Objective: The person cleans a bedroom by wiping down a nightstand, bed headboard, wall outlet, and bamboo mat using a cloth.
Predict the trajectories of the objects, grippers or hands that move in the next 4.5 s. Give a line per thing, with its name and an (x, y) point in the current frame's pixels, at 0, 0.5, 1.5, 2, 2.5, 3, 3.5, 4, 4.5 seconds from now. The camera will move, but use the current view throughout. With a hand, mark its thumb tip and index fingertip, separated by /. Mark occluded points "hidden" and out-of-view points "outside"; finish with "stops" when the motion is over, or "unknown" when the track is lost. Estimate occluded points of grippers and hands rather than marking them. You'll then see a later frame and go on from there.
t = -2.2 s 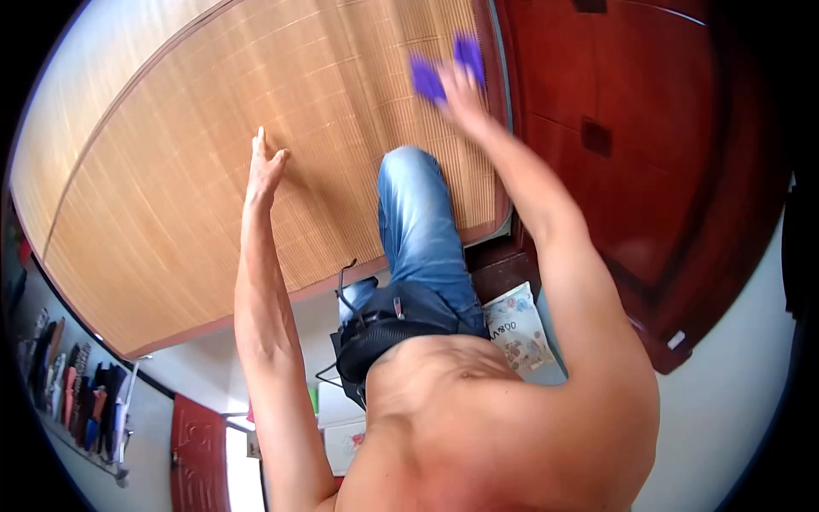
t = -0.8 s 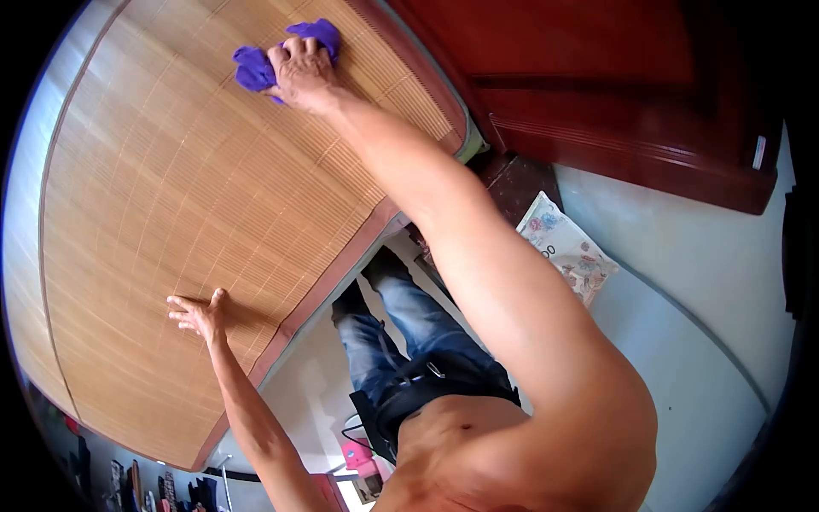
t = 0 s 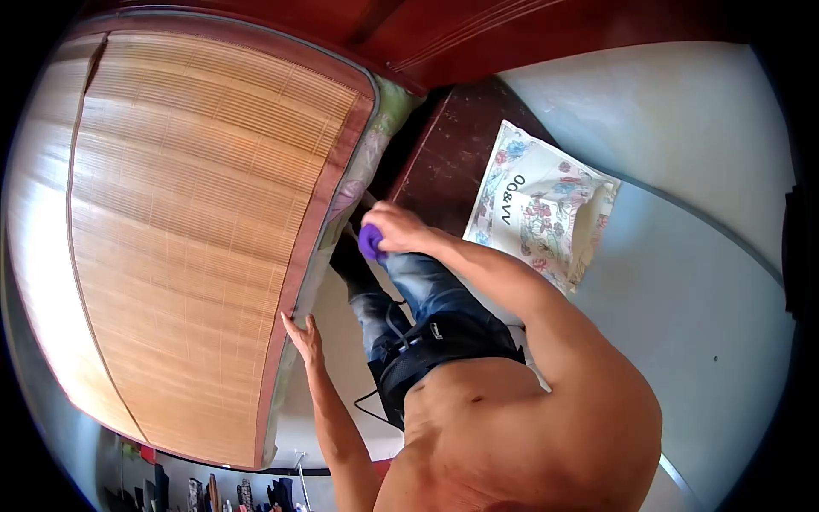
purple cloth: (372, 241) (450, 121) (438, 102) (424, 120) (389, 181) (379, 215) hidden hidden hidden
left hand: (309, 315)/(279, 309) (331, 325)/(309, 320) (330, 326)/(320, 323) (340, 335)/(336, 332) (333, 336)/(332, 332) (339, 332)/(338, 329) (278, 296)/(261, 291) (226, 239)/(204, 237) (224, 241)/(201, 240)
right hand: (374, 227)/(370, 212) (427, 142)/(435, 120) (417, 125)/(423, 120) (405, 140)/(419, 128) (383, 186)/(397, 175) (374, 213)/(377, 202) (371, 185)/(366, 172) (395, 115)/(392, 99) (370, 137)/(367, 120)

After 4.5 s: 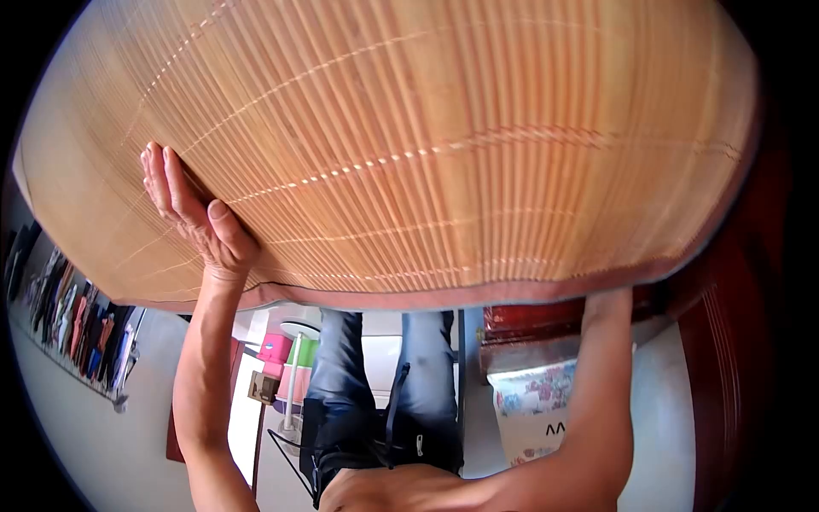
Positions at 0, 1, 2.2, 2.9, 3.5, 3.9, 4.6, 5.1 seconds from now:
purple cloth: hidden hidden (448, 386) (476, 370) (421, 382) (284, 428) (215, 373) (201, 379)
left hand: (216, 203)/(164, 146) (198, 198)/(150, 146) (254, 368)/(242, 356) (296, 395)/(284, 380) (322, 415)/(317, 407) (346, 406)/(348, 398) (312, 400)/(315, 394) (277, 391)/(276, 389)
right hand: (572, 224)/(586, 193) (583, 222)/(596, 188) (466, 392)/(461, 378) (465, 374)/(476, 366) (419, 390)/(419, 371) (284, 431)/(276, 420) (218, 377)/(214, 369) (203, 381)/(202, 377)

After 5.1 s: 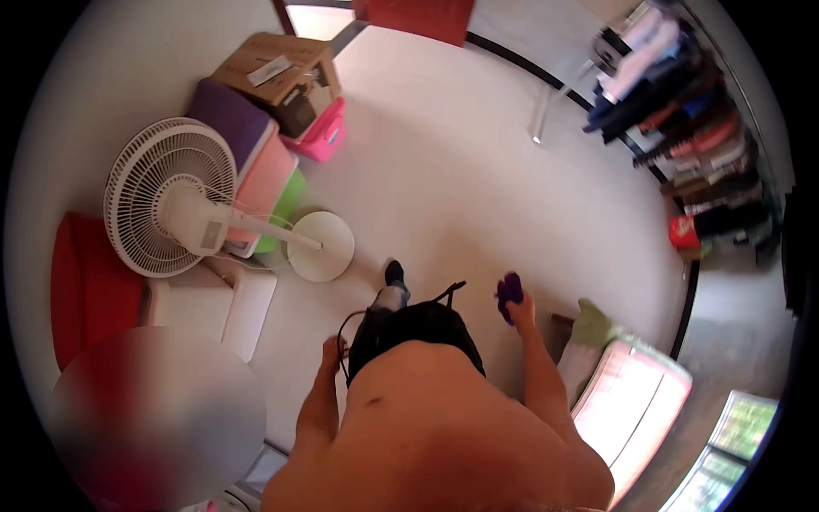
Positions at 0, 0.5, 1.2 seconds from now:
purple cloth: (509, 296) (496, 158) (468, 43)
left hand: (341, 335)/(344, 337) (332, 185)/(333, 186) (353, 62)/(352, 67)
right hand: (506, 303)/(507, 299) (510, 245)/(510, 248) (470, 43)/(474, 44)

